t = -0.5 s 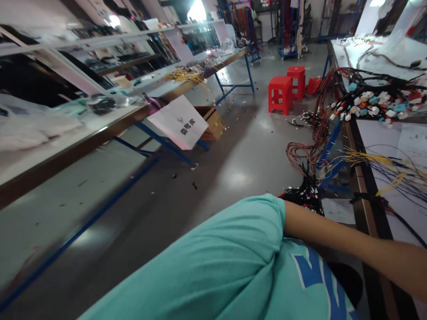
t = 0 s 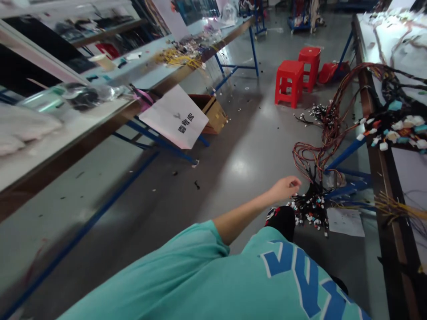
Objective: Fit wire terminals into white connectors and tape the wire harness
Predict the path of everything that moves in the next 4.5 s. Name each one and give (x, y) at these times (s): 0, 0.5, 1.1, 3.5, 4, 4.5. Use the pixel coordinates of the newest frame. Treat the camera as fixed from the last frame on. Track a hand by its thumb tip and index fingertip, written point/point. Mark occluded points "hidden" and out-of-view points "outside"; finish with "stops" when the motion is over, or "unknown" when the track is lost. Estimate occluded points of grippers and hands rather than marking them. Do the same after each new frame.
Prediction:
left hand: (296, 190)/(302, 187) (229, 140)/(232, 140) (221, 112)/(223, 112) (167, 100)/(170, 102) (64, 94)/(61, 94) (68, 119)/(75, 114)

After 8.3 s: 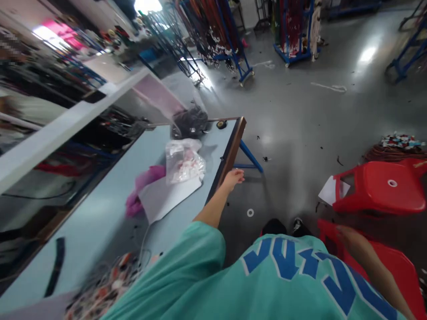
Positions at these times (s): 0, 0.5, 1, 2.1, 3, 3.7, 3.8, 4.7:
black tape roll: (222, 124) (218, 114) (242, 102) (421, 238) (334, 199) hidden hidden hidden
left hand: (246, 169)/(244, 169) (222, 123)/(219, 121) (246, 116)/(246, 124) (363, 223)/(358, 205) (330, 199)/(329, 198) outside unknown

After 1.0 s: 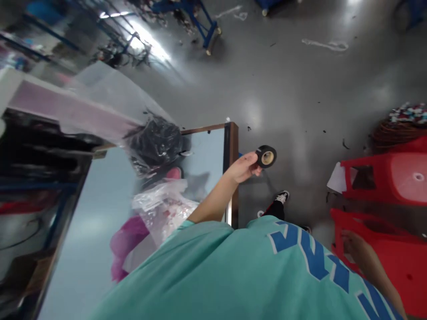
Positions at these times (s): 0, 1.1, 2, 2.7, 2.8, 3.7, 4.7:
left hand: (262, 154)/(261, 161) outside outside unknown
right hand: (341, 231)/(339, 235) outside outside outside unknown

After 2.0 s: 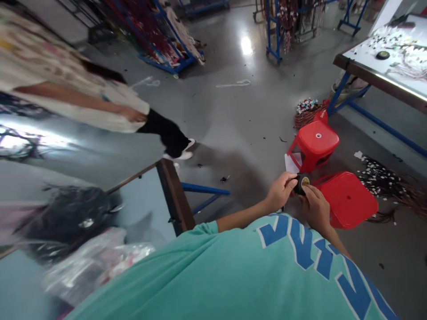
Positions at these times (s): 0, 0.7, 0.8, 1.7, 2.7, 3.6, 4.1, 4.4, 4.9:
black tape roll: (302, 184) outside outside outside hidden hidden hidden hidden hidden
left hand: (298, 181)/(297, 179) outside outside outside unknown
right hand: (302, 194)/(297, 187) outside/(421, 307) outside outside unknown

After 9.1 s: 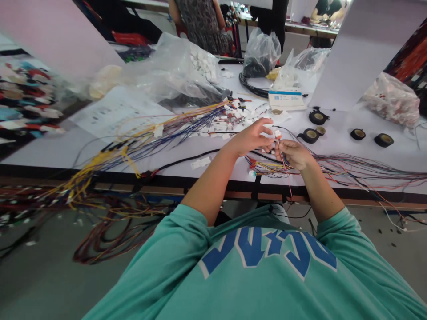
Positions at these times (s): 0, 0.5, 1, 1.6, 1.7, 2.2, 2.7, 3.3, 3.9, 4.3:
thin wire bunch with white connectors: (280, 145) (289, 142) (297, 147) (298, 149) (298, 148) (293, 145) (292, 143) (295, 143) stops
black tape roll: (310, 135) (310, 135) (310, 135) (310, 135) (310, 135) (310, 135) (310, 135) (302, 158) stops
left hand: (272, 142)/(275, 134) (294, 150)/(292, 155) (296, 160)/(293, 165) (297, 164)/(294, 167) (296, 162)/(296, 165) (292, 154)/(288, 157) (291, 152)/(287, 153) (293, 153)/(290, 156) (291, 158)/(291, 157) (295, 154)/(291, 159)
right hand: (275, 143)/(276, 149) (286, 138)/(285, 141) (306, 142)/(294, 135) (306, 138)/(299, 134) (307, 135)/(299, 133) (316, 128)/(316, 127) (308, 140)/(305, 133) (297, 155)/(296, 153) stops

